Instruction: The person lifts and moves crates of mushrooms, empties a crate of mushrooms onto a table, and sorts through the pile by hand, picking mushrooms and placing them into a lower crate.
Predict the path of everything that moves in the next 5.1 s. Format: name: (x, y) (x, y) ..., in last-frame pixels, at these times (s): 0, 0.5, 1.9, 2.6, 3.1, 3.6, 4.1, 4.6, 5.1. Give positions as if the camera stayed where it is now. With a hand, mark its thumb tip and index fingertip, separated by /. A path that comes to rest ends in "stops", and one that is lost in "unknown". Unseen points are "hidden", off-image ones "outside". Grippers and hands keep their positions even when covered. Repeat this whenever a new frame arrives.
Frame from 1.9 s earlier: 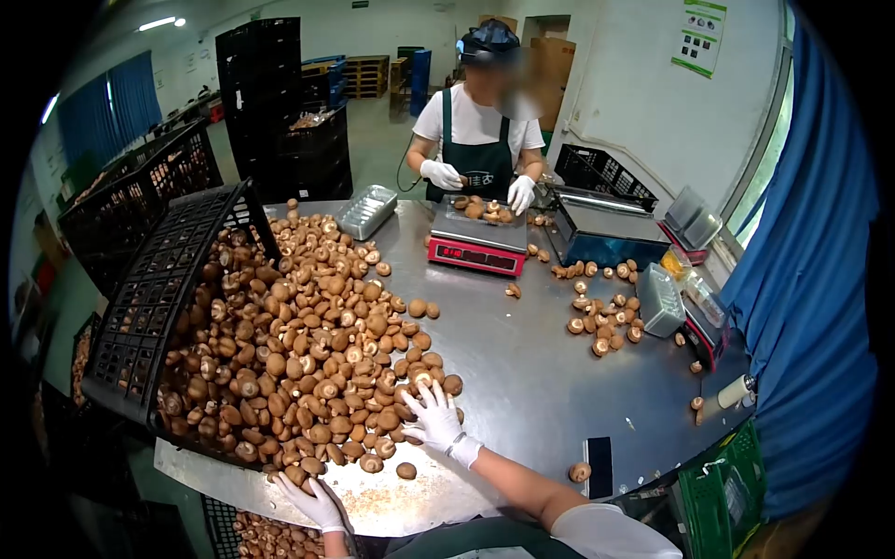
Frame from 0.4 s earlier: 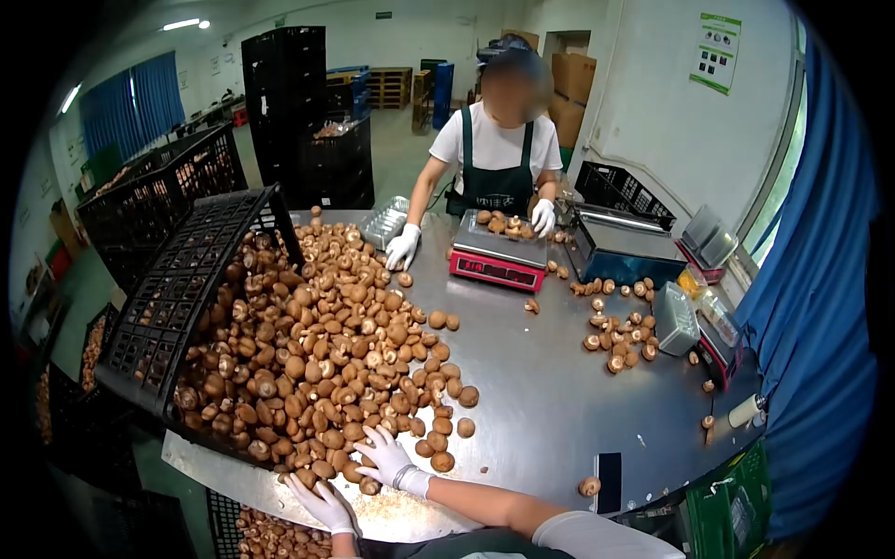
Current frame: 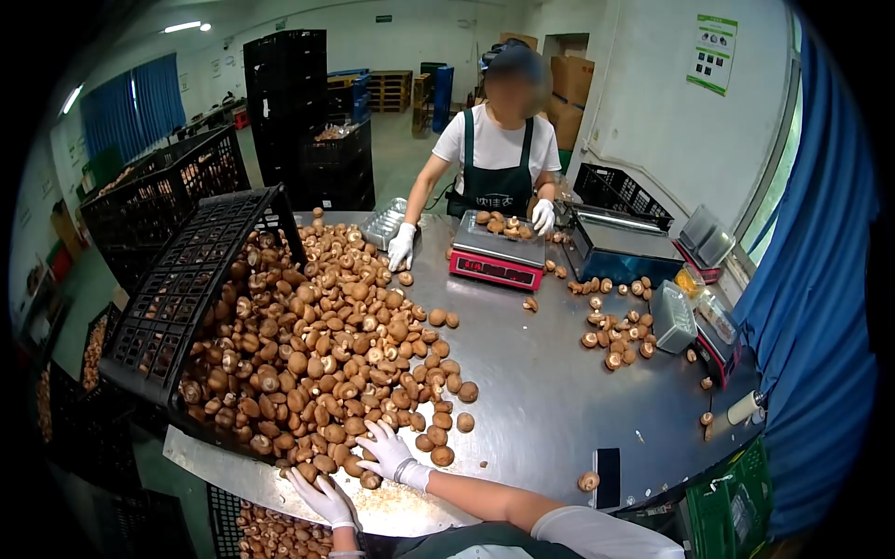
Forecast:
left hand: (319, 477)/(293, 469) (319, 475)/(292, 467) (230, 441)/(217, 439) (223, 448)/(221, 450) (235, 462)/(223, 463) (239, 440)/(220, 456) (254, 428)/(234, 428) (239, 451)/(237, 443) (238, 480)/(241, 469)
right hand: (361, 463)/(358, 438) (365, 464)/(361, 438) (209, 292)/(183, 282) (198, 294)/(182, 289) (231, 351)/(221, 313) (282, 375)/(276, 359) (335, 397)/(323, 375) (356, 403)/(345, 372) (351, 518)/(336, 504)

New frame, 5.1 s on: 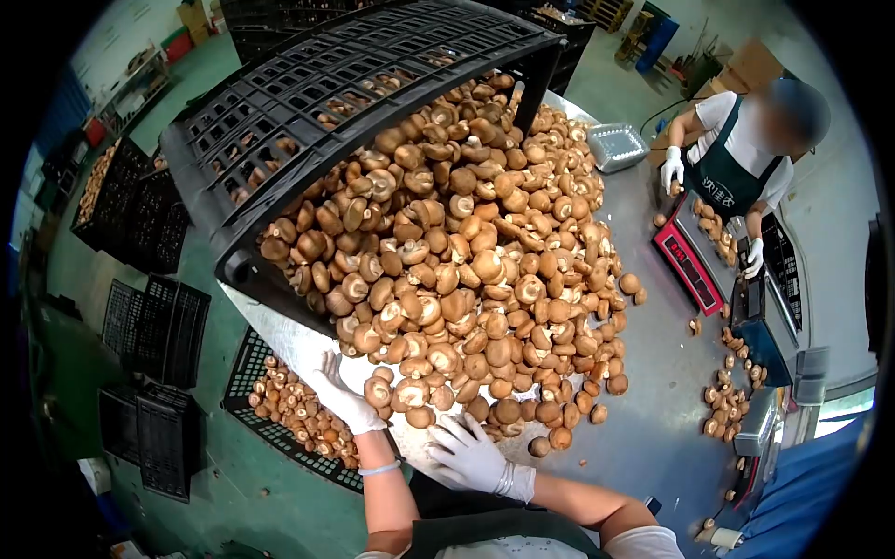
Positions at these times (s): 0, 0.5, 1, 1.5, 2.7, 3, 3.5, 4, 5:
handful of brown mushrooms: hidden hidden hidden hidden (456, 432) (411, 407) (474, 415) (508, 450) (643, 485)
small handful of brown mushrooms: hidden hidden hidden (380, 414) (371, 419) (375, 432) (401, 414) (431, 431) (691, 438)
left hand: (315, 372)/(323, 351) (310, 382)/(320, 363) (356, 389)/(342, 370) (388, 426)/(370, 405) (377, 421)/(379, 410) (384, 439)/(374, 420) (401, 426)/(400, 406) (398, 425)/(427, 407) (698, 427)/(695, 426)
right hand: (439, 470)/(432, 448) (478, 488)/(475, 472) (536, 506)/(537, 494) (413, 437)/(406, 413) (447, 447)/(443, 422) (419, 430)/(404, 405) (514, 394)/(471, 386) (542, 418)/(494, 417) (663, 475)/(649, 465)

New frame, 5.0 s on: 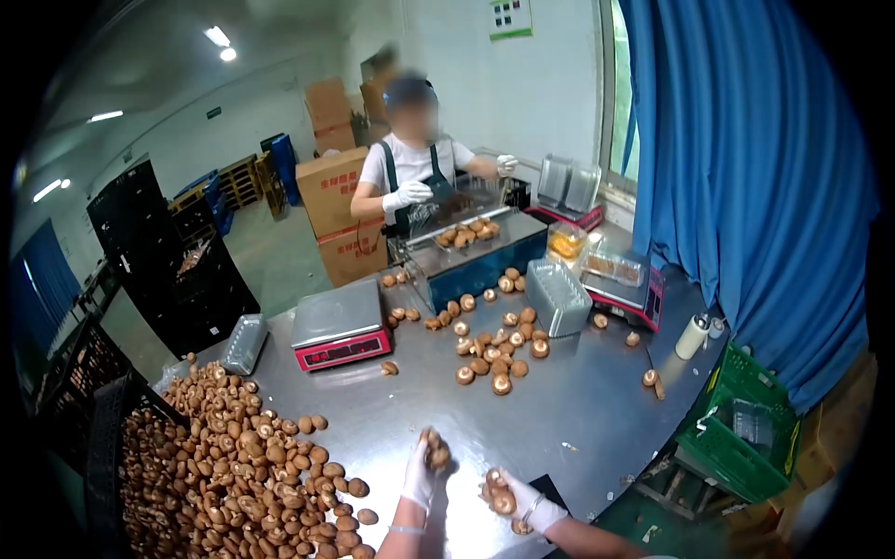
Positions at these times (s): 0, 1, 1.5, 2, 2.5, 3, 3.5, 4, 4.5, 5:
handful of brown mushrooms: (498, 493) (466, 470) hidden hidden hidden hidden hidden hidden hidden hidden
small handful of brown mushrooms: (436, 451) (421, 484) hidden hidden hidden hidden hidden hidden hidden hidden
handful of brown mushrooms: hidden hidden hidden outside outside outside (268, 551) outside (399, 440) hidden
left hand: (426, 441)/(426, 442) (421, 487)/(422, 481) outside outside outside outside outside outside outside outside
right hand: (499, 469)/(481, 479) (462, 436)/(453, 448) (347, 500)/(342, 494) outside outside (276, 555)/(269, 548) outside/(258, 541) outside (406, 423)/(398, 435) (271, 546)/(256, 531)

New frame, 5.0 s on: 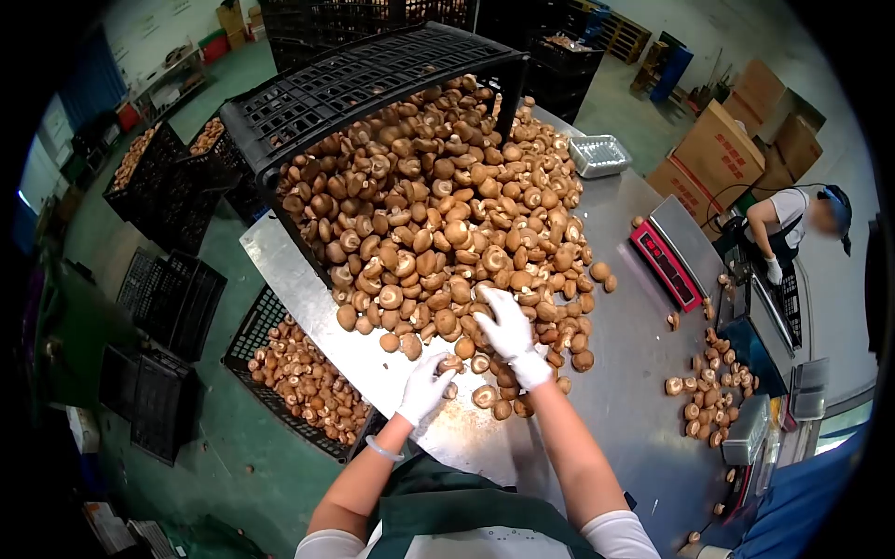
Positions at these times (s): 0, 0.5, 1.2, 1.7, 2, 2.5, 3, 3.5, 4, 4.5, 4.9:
brown mushroom: (449, 366) (402, 383) hidden hidden hidden hidden hidden hidden hidden hidden hidden
handful of brown mushrooms: (484, 319) (499, 351) (454, 336) (497, 348) (463, 358) (468, 398) (548, 402) hidden hidden hidden hidden
brown mushroom: hidden hidden hidden (409, 358) (405, 367) (425, 389) hidden hidden hidden hidden hidden
left hand: (451, 372)/(447, 356) (385, 380)/(411, 383) (334, 380)/(322, 364) (412, 368)/(401, 343) (386, 367)/(406, 360) (425, 409)/(408, 371) (291, 375)/(275, 358) (476, 389)/(480, 368) (467, 382)/(467, 364) (446, 367)/(440, 346) (448, 369)/(441, 347)
right hand: (482, 318)/(488, 292) (502, 333)/(498, 330) (444, 345)/(454, 321) (493, 334)/(485, 323) (452, 373)/(463, 351) (491, 379)/(460, 377) (577, 390)/(544, 387) (622, 375)/(615, 369) (519, 374)/(532, 361) (475, 362)/(490, 338) (483, 374)/(492, 346)

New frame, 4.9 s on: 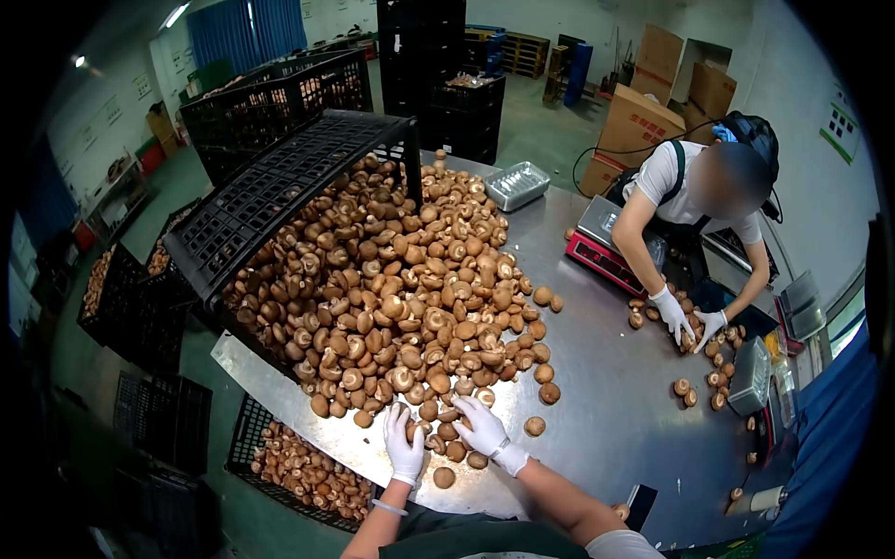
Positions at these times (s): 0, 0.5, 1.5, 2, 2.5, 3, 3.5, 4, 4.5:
left hand: (420, 429)/(408, 412) (413, 440)/(411, 421) (339, 464)/(361, 451) (393, 454)/(371, 432) (387, 356)/(370, 325) (422, 294)/(409, 273) (476, 345)/(471, 320) (509, 426)/(518, 403) (434, 479)/(421, 452)
right hand: (454, 425)/(454, 398) (498, 397)/(473, 389) (400, 449)/(396, 422) (458, 357)/(464, 324) (481, 380)/(477, 351) (474, 259)/(477, 246) (483, 321)/(479, 298) (524, 387)/(517, 369) (534, 403)/(535, 381)

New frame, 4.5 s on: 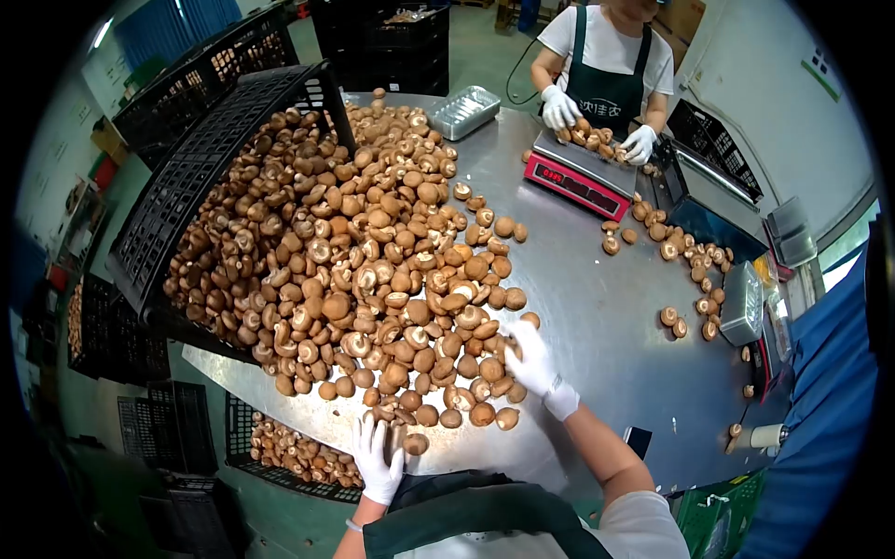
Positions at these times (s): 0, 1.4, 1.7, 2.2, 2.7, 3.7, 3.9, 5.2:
handful of brown mushrooms: hidden (445, 348) (470, 340) (429, 335) (468, 339) (469, 390) (512, 387) hidden
left hand: (406, 448)/(386, 422) (381, 407)/(399, 411) (388, 390)/(382, 379) (375, 371)/(361, 349) (412, 368)/(420, 344) (443, 371)/(444, 354) (505, 362)/(510, 347) (369, 443)/(378, 432)
right hand: (501, 352)/(499, 328) (435, 355)/(447, 332) (474, 323)/(459, 324) (423, 346)/(427, 326) (489, 318)/(463, 312) (484, 380)/(463, 371) (534, 382)/(506, 373) (486, 356)/(490, 334)

